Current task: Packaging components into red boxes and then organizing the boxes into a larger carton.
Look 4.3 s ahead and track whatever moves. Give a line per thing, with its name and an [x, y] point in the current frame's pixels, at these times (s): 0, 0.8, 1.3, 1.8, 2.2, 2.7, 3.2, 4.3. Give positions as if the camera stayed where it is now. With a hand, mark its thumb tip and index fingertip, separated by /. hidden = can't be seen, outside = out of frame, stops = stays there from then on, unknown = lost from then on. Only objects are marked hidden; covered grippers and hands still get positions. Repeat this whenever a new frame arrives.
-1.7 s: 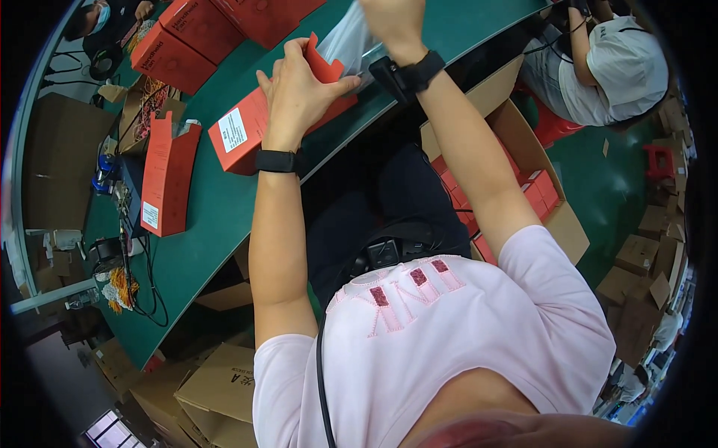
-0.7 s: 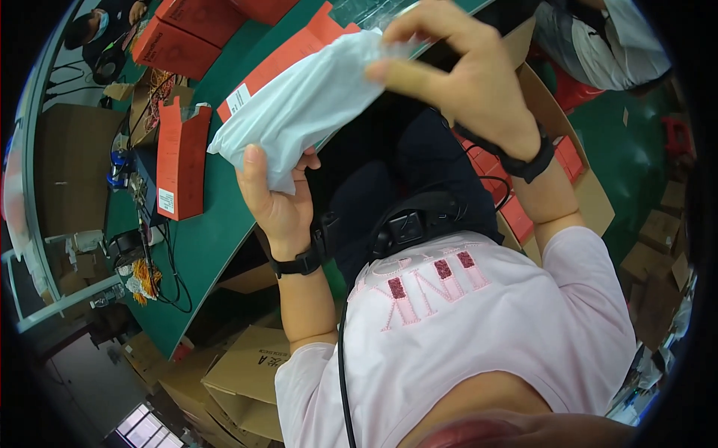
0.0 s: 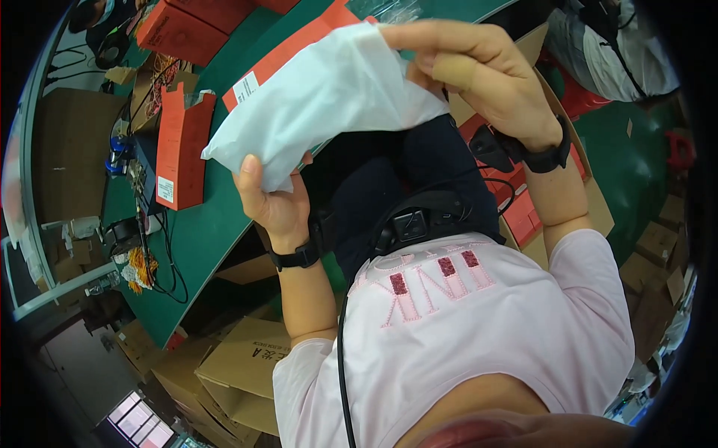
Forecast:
white protective bag: [320, 99] [321, 128] [243, 125] [258, 124] [256, 128] [239, 120] [335, 64] [386, 122]
grey handheld fan: hidden hidden [330, 124] [332, 132] [339, 144] [364, 131] hidden hidden
left hand: [239, 161]/[247, 120] [233, 130]/[260, 101] [153, 155]/[183, 108] [201, 128]/[238, 88] [180, 135]/[222, 85] [238, 110]/[255, 88] [335, 73]/[358, 45] [438, 197]/[423, 113]
right hand: [423, 55]/[383, 42] [388, 140]/[351, 106] [369, 132]/[337, 107] [364, 143]/[344, 123] [381, 161]/[344, 126] [382, 126]/[348, 113] [448, 78]/[378, 57] [431, 203]/[404, 166]

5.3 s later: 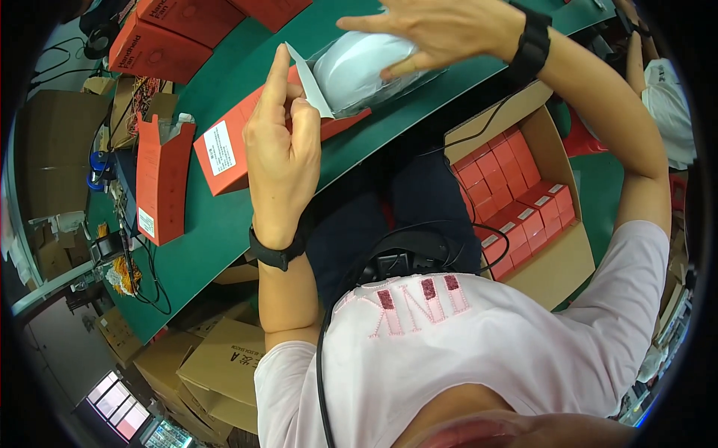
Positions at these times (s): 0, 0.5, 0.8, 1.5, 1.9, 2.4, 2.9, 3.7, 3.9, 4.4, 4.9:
red fan box: [247, 140] [245, 145] [258, 128] [255, 131] [248, 131] [244, 129] [178, 139] [227, 128] [227, 128] [227, 124] [227, 117]
white protective bag: [361, 67] [378, 58] [388, 46] [380, 42] [359, 29] [373, 43] [266, 21] [50, 118] [44, 124] [56, 102] [61, 110]
clear plastic tray: [398, 81] [398, 81] [398, 81] [397, 66] [381, 73] [382, 102] [267, 258] [61, 168] [60, 156] [71, 122] [73, 132]
left hand: [298, 101]/[283, 51] [336, 82]/[298, 45] [353, 118]/[293, 45] [341, 113]/[293, 47] [331, 109]/[284, 46] [359, 116]/[321, 32] [350, 58]/outside [154, 111]/[112, 67] [147, 90]/[120, 70] [163, 77]/[130, 57] [157, 102]/[136, 67]
right hand: [397, 84]/[375, 23] [454, 19]/outside [421, 41]/[426, 32] [399, 26]/[438, 42] [377, 11]/[382, 13] [398, 35]/[386, 58] unknown

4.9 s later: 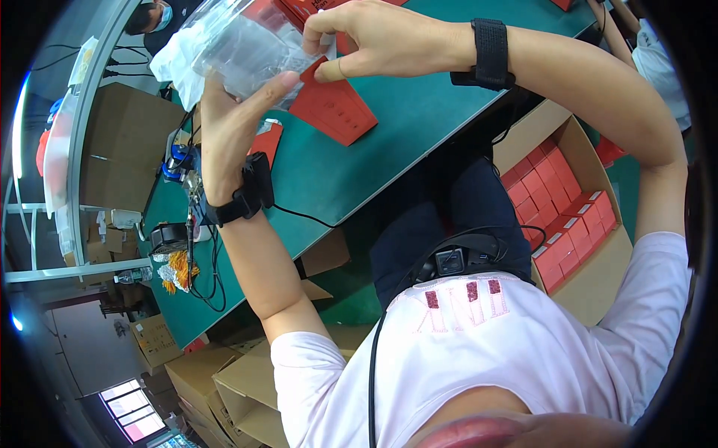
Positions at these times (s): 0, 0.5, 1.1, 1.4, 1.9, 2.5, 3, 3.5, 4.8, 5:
red fan box: [331, 103] [330, 100] [329, 95] [332, 100] [352, 92] [374, 75] [360, 87] [339, 135] [347, 127] [355, 129]
white protective bag: [202, 58] [233, 48] [235, 43] [255, 40] [275, 37] [332, 37] [337, 56] [353, 105] [318, 119] [329, 120]
clear plastic tray: [247, 54] [269, 40] [258, 53] [277, 50] [300, 48] [351, 35] [349, 44] [364, 90] [321, 116] [335, 115]
left hand: [296, 69]/[266, 53] [215, 76]/[133, 92] [260, 82]/[259, 74] [283, 70]/[269, 64] [303, 58]/[291, 73] [357, 86]/[328, 53] [395, 106]/[327, 56] [369, 156]/[306, 92] [342, 145]/[282, 90] [346, 160]/[297, 92]
right hand: [315, 70]/[319, 53] [309, 55]/[315, 55] [269, 46]/[276, 37] [293, 41]/[299, 30] [297, 22]/[307, 11] [306, 31]/outside [389, 49]/[311, 34] [446, 115]/[403, 82] [345, 107]/[351, 81] [356, 121]/[360, 85]

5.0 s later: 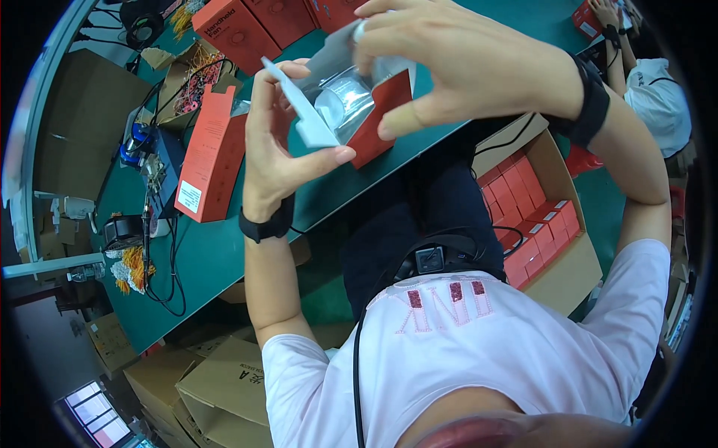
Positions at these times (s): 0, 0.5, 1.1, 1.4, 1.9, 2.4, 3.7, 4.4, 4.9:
red fan box: [365, 118] [349, 109] [366, 102] [350, 100] [349, 102] [352, 90] outside hidden hidden
left hand: [352, 151]/[302, 67] [317, 85]/[300, 45] [334, 68]/[340, 49] [390, 133]/[342, 61] [392, 120]/[337, 53] [395, 114]/[309, 51] [318, 224]/[301, 167] [313, 173]/[331, 163] [373, 205]/[393, 159]
right hand: [385, 109]/[387, 69] [407, 116]/[414, 100] [383, 71]/[375, 20] [363, 75]/[355, 39] [360, 68]/[337, 34] [341, 62]/[324, 38] [259, 41]/outside [479, 164]/[510, 142] [488, 271]/[509, 260]

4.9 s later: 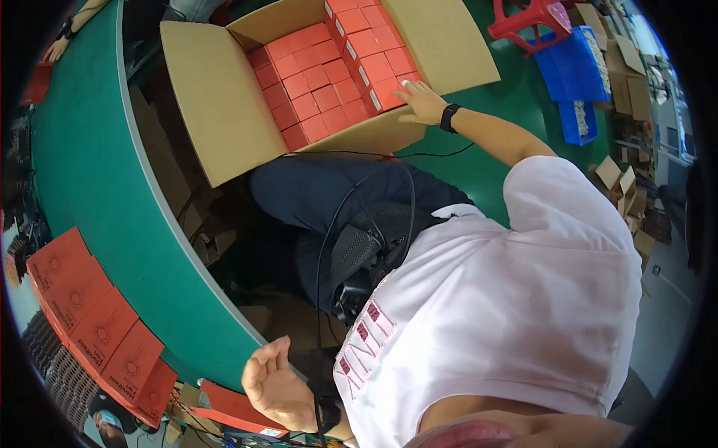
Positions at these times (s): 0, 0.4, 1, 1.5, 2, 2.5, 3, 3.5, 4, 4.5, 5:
row of red fan boxes: [368, 54] [368, 54] [368, 54] [368, 54] [368, 54] [368, 54] [361, 59] [362, 58] [345, 61] [308, 78] [316, 87]
left hand: [275, 419]/[237, 351] [301, 60]/[317, 79] [365, 89]/[381, 121] [314, 111]/[318, 121] [366, 106]/[374, 109] [382, 127]/[389, 130] [399, 106]/[388, 125] [380, 94]/[383, 107] [343, 84]/[362, 101] [281, 113]/[289, 120] [287, 124]/[299, 130]
right hand: [402, 119]/[394, 90] [347, 8]/outside [332, 3]/outside [333, 12]/[338, 5] [322, 10]/[327, 21] [315, 22]/[325, 10] [318, 20]/[321, 6] [313, 19]/[326, 6] [313, 12]/[326, 4] [323, 11]/[339, 9] [326, 25]/[347, 28]

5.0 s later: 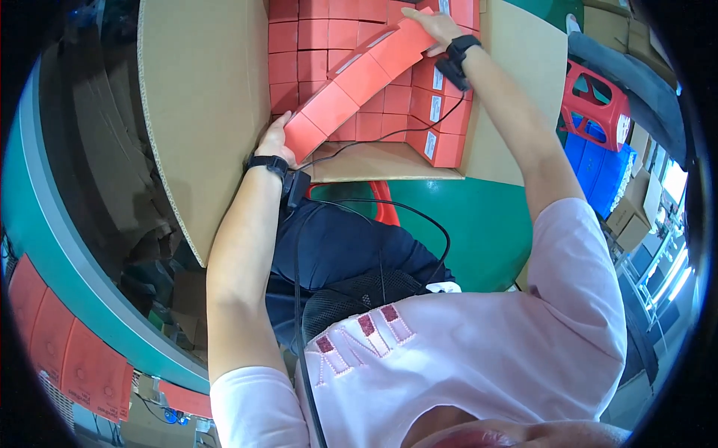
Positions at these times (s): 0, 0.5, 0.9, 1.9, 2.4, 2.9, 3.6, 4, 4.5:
row of red fan boxes: [348, 90] [348, 85] [424, 102] outside [226, 426] [238, 424] [234, 419] stops
red fan box: [417, 31] [452, 12] [656, 124] outside [170, 425] [187, 416] [176, 435] outside [181, 432]
left hand: [290, 107]/[301, 117] [292, 97]/[298, 103] [269, 149]/[258, 112] [278, 438]/[266, 423] [246, 446]/[242, 433] [261, 441]/[257, 433] [282, 441]/[218, 415] outside [194, 415]/[171, 431]
right hand: [403, 12]/[421, 22] outside [643, 143]/[651, 124] outside [154, 437]/[136, 414] outside/[165, 433] outside/[155, 430] [227, 420]/[207, 403] [176, 447]/[150, 441]

